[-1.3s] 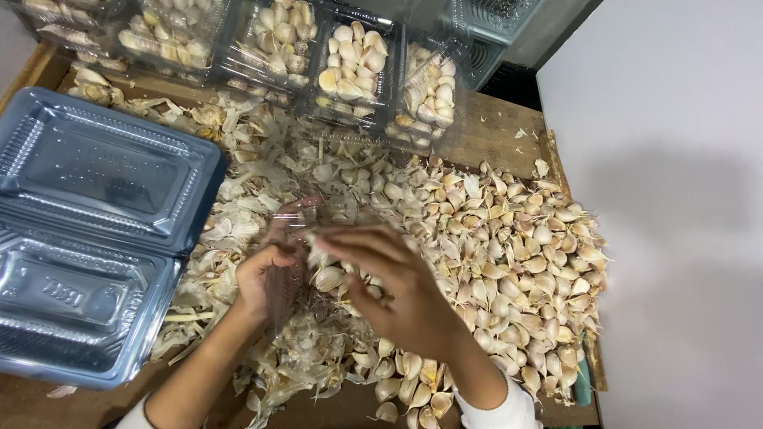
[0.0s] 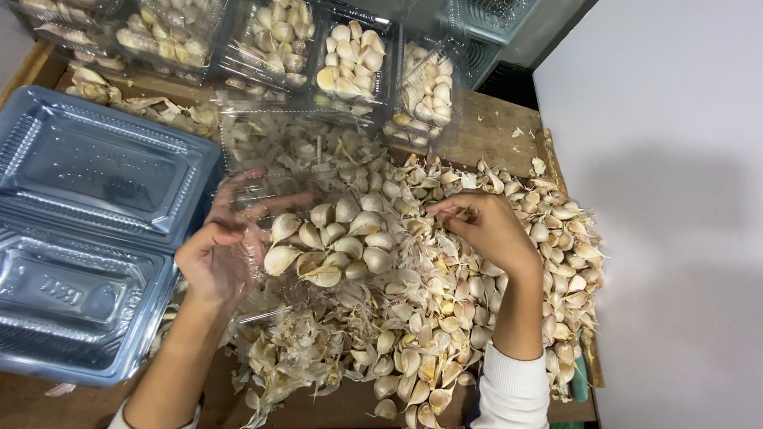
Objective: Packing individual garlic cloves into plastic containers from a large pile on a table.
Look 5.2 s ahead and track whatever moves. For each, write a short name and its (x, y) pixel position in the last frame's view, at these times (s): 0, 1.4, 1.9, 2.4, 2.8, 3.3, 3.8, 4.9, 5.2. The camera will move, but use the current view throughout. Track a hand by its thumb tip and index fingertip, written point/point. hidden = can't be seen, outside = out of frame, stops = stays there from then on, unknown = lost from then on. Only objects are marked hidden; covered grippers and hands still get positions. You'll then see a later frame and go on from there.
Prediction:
clear plastic clamshell container: (320, 244) (338, 271) (337, 279) stops
plump pale garlic clove: hidden (464, 166) (315, 301) (329, 278) (320, 313) (328, 315) (323, 315) (319, 304) (312, 303)
left hand: (234, 237)/(270, 223) (272, 252)/(295, 203) (294, 261)/(318, 207) (293, 261)/(322, 207) (293, 258)/(317, 206) (296, 260)/(321, 207) (296, 263)/(317, 210) (297, 258)/(323, 207) (295, 258)/(321, 205)
right hand: (445, 221)/(428, 212) (462, 176)/(465, 162) (339, 307)/(306, 287) (353, 285)/(325, 271) (329, 322)/(312, 302) (330, 316)/(306, 307) (321, 315)/(300, 296) (327, 324)/(336, 306) (336, 303)/(313, 289)

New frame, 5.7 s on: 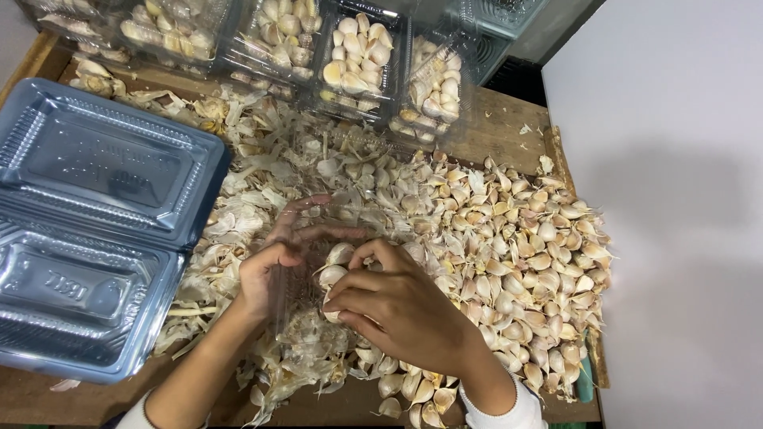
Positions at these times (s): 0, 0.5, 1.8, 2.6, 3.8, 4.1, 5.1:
round white garlic clove: hidden hidden (455, 194) (435, 196) (343, 258) (334, 277) (338, 271)
right hand: (333, 326)/(324, 307) (437, 214)/(426, 206) (471, 205)/(468, 200) (435, 216)/(437, 187) (324, 273)/(335, 246) (335, 269)/(325, 257) (472, 199)/(465, 188)

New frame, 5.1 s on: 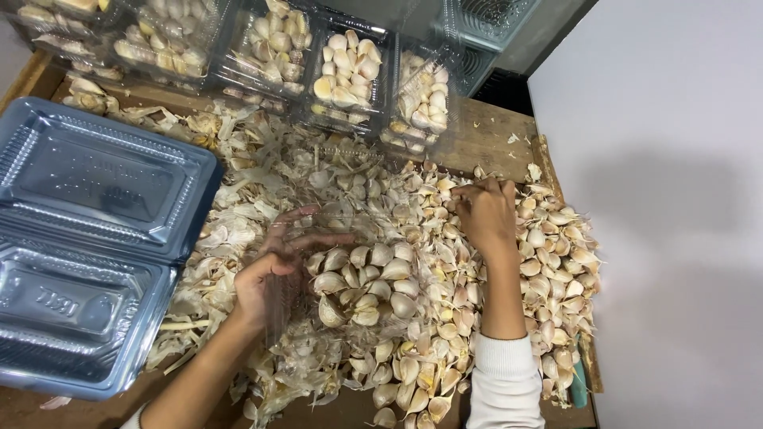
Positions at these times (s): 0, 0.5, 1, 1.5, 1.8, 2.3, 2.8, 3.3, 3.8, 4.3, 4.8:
clear plastic clamshell container: (352, 284) (358, 286) (366, 292) (365, 293) (365, 293) (361, 290) (349, 287) (350, 293) (350, 293) (354, 295) (356, 288)
plump pale garlic clove: (330, 311) (337, 313) (343, 320) (342, 319) (344, 320) (338, 318) (306, 315) hidden hidden hidden hidden
round white garlic clove: (329, 282) (336, 285) (344, 290) (343, 290) (343, 290) (339, 288) (319, 291) hidden hidden hidden hidden
curved pale garlic clove: hidden hidden hidden hidden (448, 201) (442, 202) (462, 196) (348, 296) (345, 311) hidden hidden
left hand: (287, 267)/(315, 201) (297, 269)/(319, 211) (306, 273)/(335, 213) (305, 278)/(335, 214) (310, 276)/(335, 212) (297, 276)/(322, 215) (282, 276)/(307, 215) (308, 265)/(332, 220) (306, 266)/(330, 216) (308, 263)/(331, 215) (304, 260)/(327, 212)
right hand: (462, 208)/(454, 198) (460, 214)/(463, 204) (454, 222)/(457, 210) (447, 212)/(448, 202) (454, 226)/(451, 205) (437, 220)/(442, 202) (457, 213)/(457, 193) (350, 314)/(312, 309) (335, 329)/(320, 300) (322, 331)/(312, 306) (320, 330)/(321, 318)

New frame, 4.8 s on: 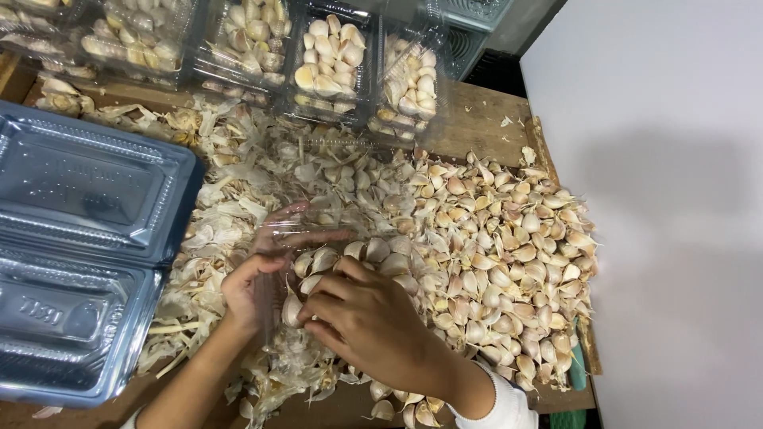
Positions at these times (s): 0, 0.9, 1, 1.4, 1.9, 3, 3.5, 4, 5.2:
clear plastic clamshell container: (341, 284) (340, 288) (340, 288) (342, 291) (340, 289) (306, 257) (313, 261) (315, 264) (343, 299)
small tan garlic clove: hidden hidden hidden hidden hidden hidden (406, 225) (432, 209) hidden
left hand: (284, 258)/(308, 206) (282, 258)/(308, 210) (280, 257)/(307, 207) (286, 261)/(310, 208) (279, 261)/(302, 207) (219, 245)/(241, 269) (225, 246)/(247, 273) (227, 248)/(250, 277) (284, 258)/(305, 231)
right hand: (306, 328)/(306, 316) (335, 307)/(303, 308) (336, 309)/(303, 308) (339, 308)/(296, 311) (331, 300)/(308, 300) (452, 187)/(438, 176) (414, 231)/(403, 220) (432, 220)/(429, 207) (311, 288)/(290, 277)

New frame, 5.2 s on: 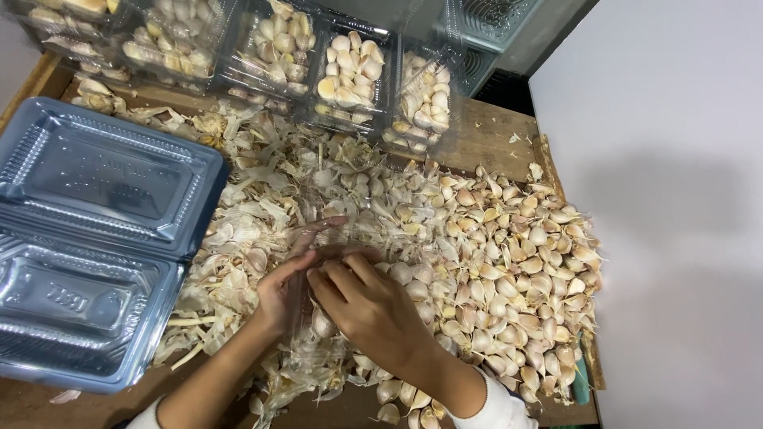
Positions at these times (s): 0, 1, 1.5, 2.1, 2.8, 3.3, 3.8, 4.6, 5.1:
clear plastic clamshell container: (360, 298) (359, 294) (360, 286) (358, 288) (358, 286) (355, 292) (351, 291) (342, 262) (318, 234)
small beige garlic clove: hidden hidden (464, 218) (475, 214) (342, 283) hidden hidden hidden hidden
left hand: (307, 255)/(326, 232) (293, 267)/(305, 257) (287, 241)/(319, 212) (281, 261)/(304, 251) (303, 253)/(328, 224) (307, 244)/(340, 220) (295, 246)/(325, 219) (255, 234)/(279, 196) (211, 219)/(234, 176)
right hand: (334, 284)/(316, 272) (354, 288)/(322, 274) (465, 228)/(458, 217) (472, 228)/(472, 214) (341, 289)/(328, 277) (304, 290)/(294, 297) (327, 296)/(302, 293) (462, 196)/(450, 189) (449, 188)/(431, 181)

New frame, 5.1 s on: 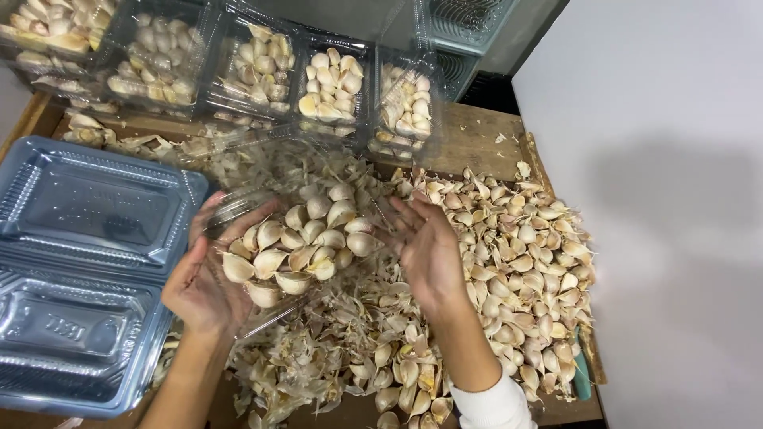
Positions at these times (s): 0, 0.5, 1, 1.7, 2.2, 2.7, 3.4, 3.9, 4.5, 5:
clear plastic clamshell container: (298, 248) (285, 273) (307, 250) (338, 243) (364, 236) (564, 135) (497, 119) (477, 138) (467, 148) (458, 144)
left hand: (193, 241)/(215, 198) (178, 258)/(205, 206) (227, 257)/(220, 195) (268, 287)/(264, 250) (285, 293)/(282, 205) (288, 281)/(314, 234) (297, 275)/(324, 248) (300, 283)/(323, 254) (303, 281)/(327, 258) (306, 280)/(328, 260)
right hand: (418, 195)/(406, 188) (391, 246)/(361, 228) (401, 242)/(367, 244) (368, 241)/(370, 229) (401, 236)/(394, 218) (606, 141)/(587, 127) (511, 115)/(506, 112) (495, 129)/(498, 129) (486, 144)/(489, 128) (480, 138)/(486, 125)

